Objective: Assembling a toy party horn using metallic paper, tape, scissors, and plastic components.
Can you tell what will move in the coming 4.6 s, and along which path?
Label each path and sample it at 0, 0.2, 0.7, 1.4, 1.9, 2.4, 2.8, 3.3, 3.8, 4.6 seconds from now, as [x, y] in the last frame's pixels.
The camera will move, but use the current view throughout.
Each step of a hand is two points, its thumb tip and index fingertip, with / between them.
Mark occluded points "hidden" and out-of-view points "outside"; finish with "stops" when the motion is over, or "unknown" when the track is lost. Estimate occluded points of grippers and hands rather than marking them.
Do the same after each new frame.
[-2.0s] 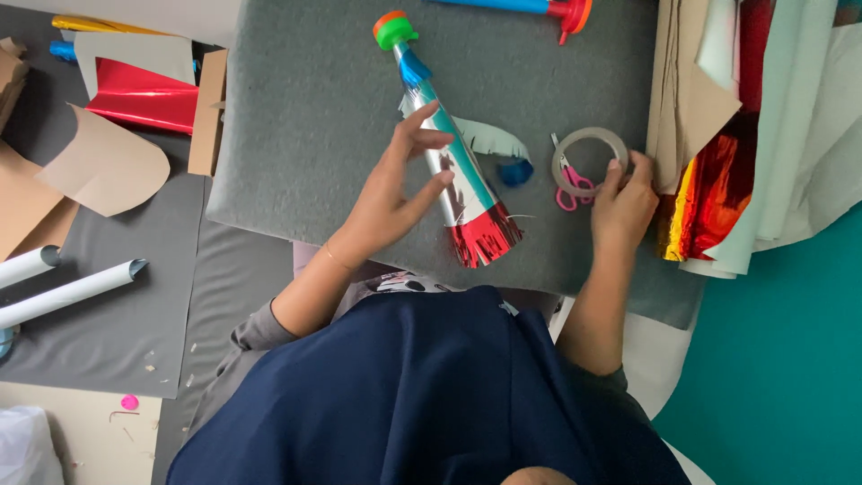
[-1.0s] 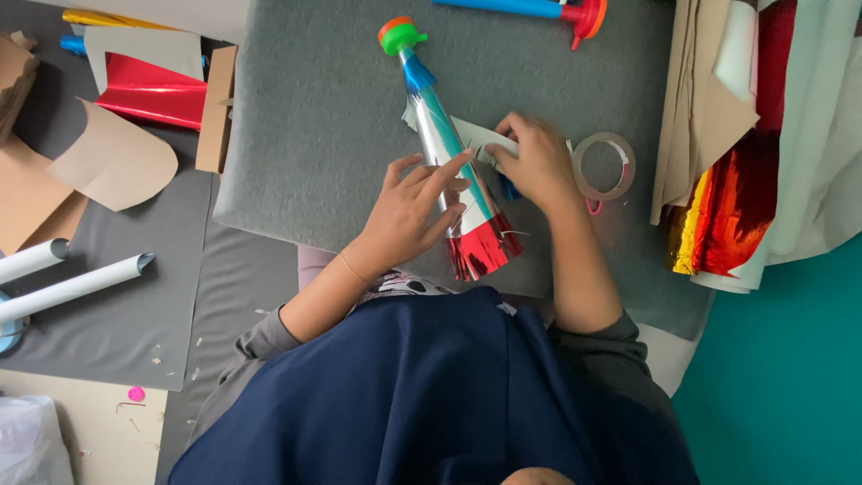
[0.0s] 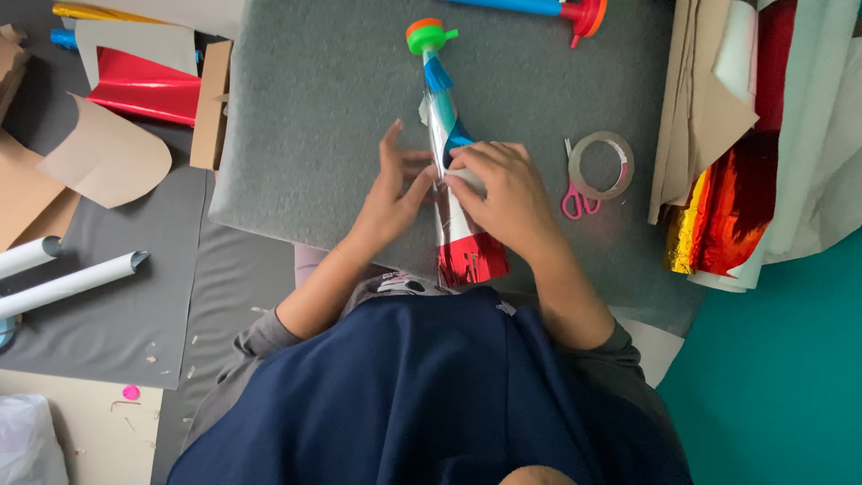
silver foil party horn with orange and green cap: [448, 155] [450, 151] [450, 138] [441, 156] [490, 144] [500, 139] [489, 146] [492, 149] [523, 165] [565, 149]
blue metallic fringed strip: [459, 140] [456, 146] [459, 155] [485, 202] [528, 192] [521, 209] [521, 220] [523, 219] [498, 253] [547, 212]
left hand: [435, 172]/[401, 126] [428, 155]/[411, 135] [429, 153]/[430, 119] [459, 205]/[464, 171] [482, 213]/[435, 125] [489, 212]/[455, 120] [491, 222]/[457, 120] [491, 221]/[457, 106] [506, 220]/[466, 100] [509, 222]/[499, 103]
right hand: [450, 182]/[451, 173] [440, 195]/[444, 191] [440, 221]/[449, 223] [482, 238]/[535, 169] [491, 223]/[554, 174] [501, 212]/[559, 169] [494, 216]/[551, 175] [493, 217]/[543, 176] [518, 222]/[555, 152] [534, 190]/[540, 148]

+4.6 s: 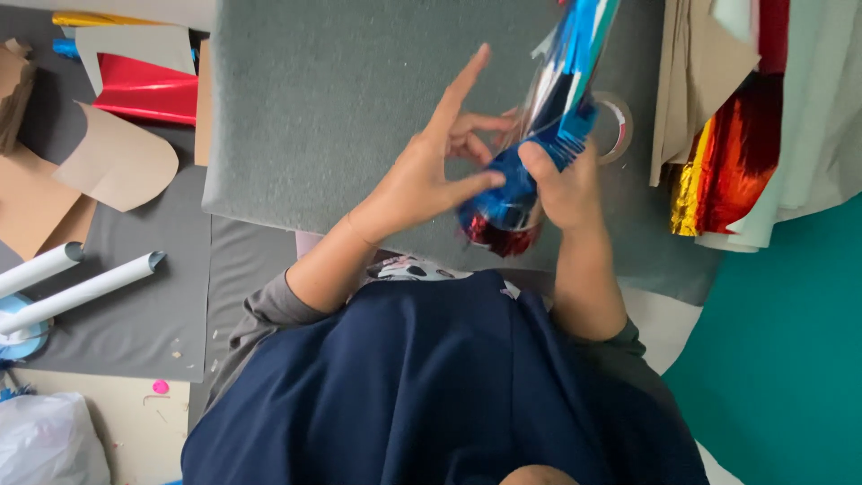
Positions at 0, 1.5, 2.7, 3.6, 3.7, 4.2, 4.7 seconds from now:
silver foil party horn with orange and green cap: [554, 105] [473, 165] [533, 120] [549, 121] [545, 116] [530, 112] [530, 105]
blue metallic fringed strip: [523, 166] [519, 185] [526, 190] [523, 197] [516, 197] [518, 172] [517, 164]
left hand: [499, 190]/[476, 58] [488, 189]/[489, 120] [510, 201]/[461, 73] [511, 195]/[505, 85] [508, 187]/[505, 76] [478, 154]/[462, 66] [486, 176]/[497, 170]
right hand: [524, 153]/[529, 108] [491, 209]/[512, 131] [521, 180]/[550, 94] [537, 177]/[576, 88] [536, 168]/[571, 85] [515, 157]/[559, 85] [513, 150]/[573, 83]

